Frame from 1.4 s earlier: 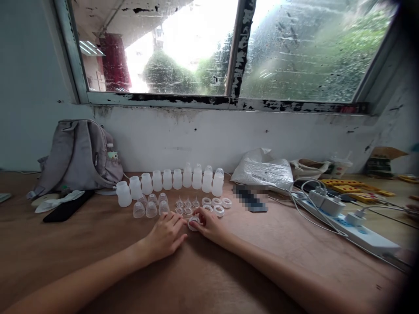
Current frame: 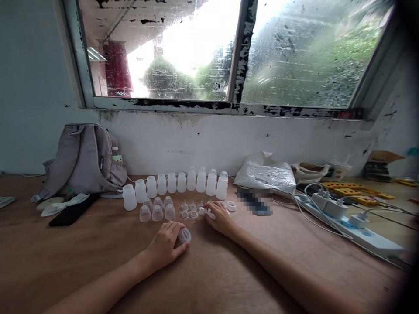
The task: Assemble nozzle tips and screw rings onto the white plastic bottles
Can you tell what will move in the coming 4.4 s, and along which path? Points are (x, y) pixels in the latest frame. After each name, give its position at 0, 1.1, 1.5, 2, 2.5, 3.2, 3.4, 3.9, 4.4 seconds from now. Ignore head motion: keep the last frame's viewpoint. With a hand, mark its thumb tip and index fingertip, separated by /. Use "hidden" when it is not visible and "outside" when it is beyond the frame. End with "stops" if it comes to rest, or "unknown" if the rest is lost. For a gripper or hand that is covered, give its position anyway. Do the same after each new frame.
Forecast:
white screw ring: (185, 235) (186, 236) (186, 238) (218, 232) (234, 214) stops
white plastic bottle: (191, 181) (191, 181) (191, 181) (191, 181) (191, 181) (191, 181) (191, 181) (191, 182) (187, 214)
clear dome cap: (192, 170) (192, 170) (192, 170) (192, 170) (192, 170) (192, 170) (192, 170) (193, 171) (208, 203)
white screw ring: (192, 174) (192, 174) (192, 174) (192, 174) (192, 174) (192, 174) (192, 174) (192, 175) (202, 206)
left hand: (186, 244)/(187, 231) (187, 244)/(187, 230) (189, 246)/(188, 233) (187, 245)/(188, 233) (186, 244)/(188, 235) (186, 243)/(187, 238) (185, 243)/(187, 238) (185, 243)/(187, 237) (183, 235)/(178, 212)
right hand: (207, 213)/(204, 208) (204, 214)/(202, 205) (192, 240)/(187, 239) (225, 237)/(221, 235) (238, 217)/(237, 216) (215, 215)/(210, 211) (205, 188)/(201, 182) (192, 176)/(191, 169) (212, 203)/(209, 197)

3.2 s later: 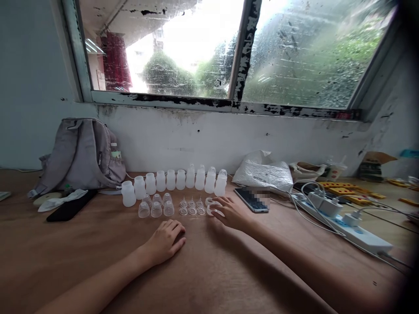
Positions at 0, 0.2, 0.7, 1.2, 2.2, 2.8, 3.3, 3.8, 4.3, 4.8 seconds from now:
white plastic bottle: (191, 179) (191, 179) (189, 179) (186, 211) (176, 218) (187, 231) (184, 233) (182, 232) (179, 219) (179, 222)
clear dome cap: (191, 167) (191, 167) (192, 168) (207, 201) (218, 201) (202, 216) (191, 231) (190, 230) (155, 197) (134, 208)
white screw ring: (191, 171) (191, 171) (190, 172) (200, 203) (192, 209) (205, 230) (200, 233) (199, 230) (195, 226) (195, 226)
clear nozzle tip: hidden hidden hidden (206, 200) (198, 206) hidden hidden hidden (201, 228) (201, 227)
left hand: (185, 239)/(186, 235) (184, 239)/(186, 234) (183, 239)/(185, 233) (182, 231)/(178, 209) (177, 218)/(177, 219) (186, 242)/(184, 216) (191, 247)/(191, 225) (187, 236)/(189, 225) (147, 194)/(152, 192) (135, 203)/(136, 203)
right hand: (214, 212)/(209, 208) (204, 185)/(200, 179) (191, 173)/(190, 167) (211, 200)/(208, 194) (222, 200)/(220, 198) (207, 223)/(204, 211) (195, 241)/(194, 227) (194, 242)/(193, 224) (201, 232)/(197, 222) (202, 231)/(197, 222)

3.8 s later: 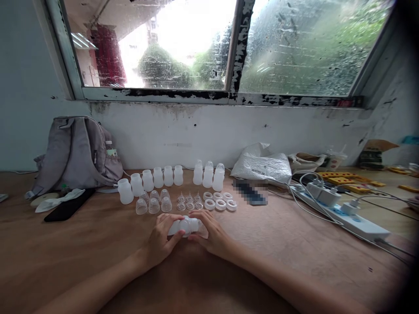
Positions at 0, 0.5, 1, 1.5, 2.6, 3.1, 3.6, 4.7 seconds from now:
white plastic bottle: (178, 228) (176, 215) (177, 217) (177, 221) (196, 235) (189, 246) (190, 249) (179, 244)
clear dome cap: (185, 225) (150, 193) (131, 206) stops
white screw ring: (194, 225) (192, 220) (192, 221) (194, 219) (209, 226) (205, 230) (206, 232) (200, 226)
clear nozzle tip: hidden (198, 222) (198, 222) (200, 219) (215, 220) (211, 222) (213, 225) (208, 219)
left hand: (183, 231)/(185, 221) (142, 191)/(148, 189) (132, 201)/(133, 200) (132, 201)/(134, 196) (207, 243)/(202, 236) (200, 241)/(200, 242) (201, 244)/(202, 247) (181, 220)/(199, 253)
right hand: (191, 237)/(189, 219) (198, 227)/(195, 217) (200, 225)/(195, 216) (202, 221)/(196, 215) (204, 216)/(210, 224) (201, 218)/(207, 229) (202, 221)/(210, 232) (208, 226)/(202, 202)

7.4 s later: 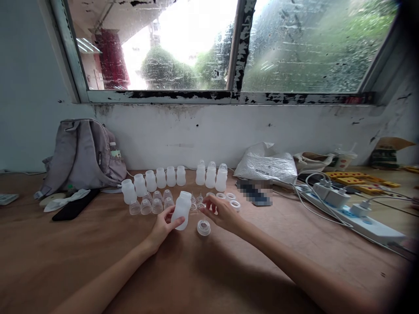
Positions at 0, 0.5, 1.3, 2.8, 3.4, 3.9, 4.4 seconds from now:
white plastic bottle: (181, 211) (185, 185) (190, 177) stops
white screw ring: (204, 229) (204, 229) (204, 229) (194, 239) (191, 237) (192, 238) (188, 229)
clear nozzle tip: (204, 225) (204, 225) (204, 225) (197, 238) (196, 193) (188, 193) (181, 194)
left hand: (183, 217)/(182, 206) (179, 213)/(171, 197) (181, 218)/(183, 213) (200, 253)/(198, 234) (193, 244)/(193, 232) (193, 247)/(193, 232) (190, 236)/(190, 218)
right hand: (201, 210)/(203, 206) (189, 178)/(190, 177) (189, 170)/(189, 169) (189, 249)/(199, 240) (196, 194)/(196, 190) unknown

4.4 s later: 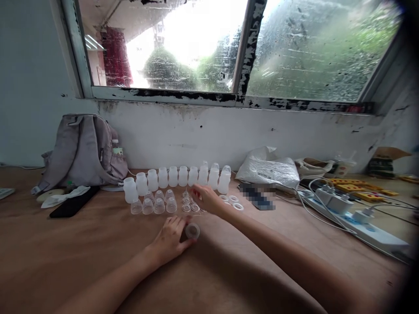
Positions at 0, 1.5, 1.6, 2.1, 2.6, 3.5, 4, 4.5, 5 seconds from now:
white screw ring: (192, 231) (220, 216) stops
white plastic bottle: (204, 175) (204, 175) (204, 175) (203, 178) (199, 177) (191, 199) (194, 203) (194, 201) (192, 187)
clear dome cap: (205, 164) (205, 164) (205, 164) (205, 167) (213, 163) (202, 172) (209, 173) (207, 173) (201, 178)
white screw ring with nozzle tip: (204, 168) (204, 168) (204, 168) (204, 170) (209, 169) (199, 179) (205, 181) (203, 180) (197, 181)
left hand: (196, 239)/(195, 220) (192, 241)/(195, 228) (192, 241)/(195, 228) (193, 239)/(196, 228) (205, 181)/(202, 165) (207, 189)/(204, 193) (203, 186)/(209, 194) (208, 189)/(205, 192) (200, 190)/(192, 183)
right hand: (194, 196)/(191, 195) (212, 189)/(212, 181) (209, 177)/(210, 167) (203, 170)/(207, 165) (208, 160)/(210, 156) (203, 165)/(206, 175) (204, 165)/(206, 174) (205, 163)/(206, 173) (195, 168)/(203, 180)

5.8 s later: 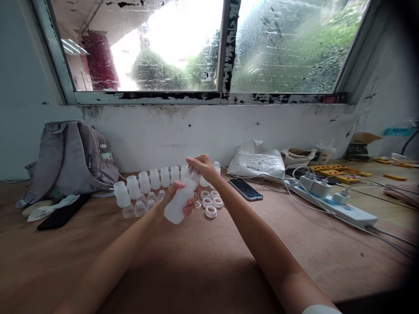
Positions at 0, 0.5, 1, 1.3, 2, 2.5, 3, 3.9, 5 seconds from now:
white plastic bottle: (179, 205) (194, 211) (189, 213) (189, 213) (190, 213) (189, 213) (188, 220) (186, 249) (180, 226)
clear dome cap: (193, 170) (208, 161) (196, 172) (177, 174) (140, 222) stops
white screw ring with nozzle tip: (191, 179) (196, 196) (189, 198) (189, 198) (189, 199) (188, 198) (194, 209) (199, 221) (194, 209)
left hand: (190, 189)/(200, 197) (203, 204)/(202, 198) (188, 202)/(191, 185) (182, 177)/(183, 158) (141, 222)/(145, 215) (168, 215)/(169, 191) (194, 231)/(195, 217) (197, 253)/(197, 249) (184, 224)/(191, 233)
right hand: (191, 156)/(197, 169) (208, 153)/(211, 155) (197, 173)/(196, 166) (184, 176)/(185, 168) (189, 201)/(191, 194) (187, 209)/(186, 195) (192, 218)/(201, 213) (189, 218)/(198, 224) (199, 203)/(200, 204)

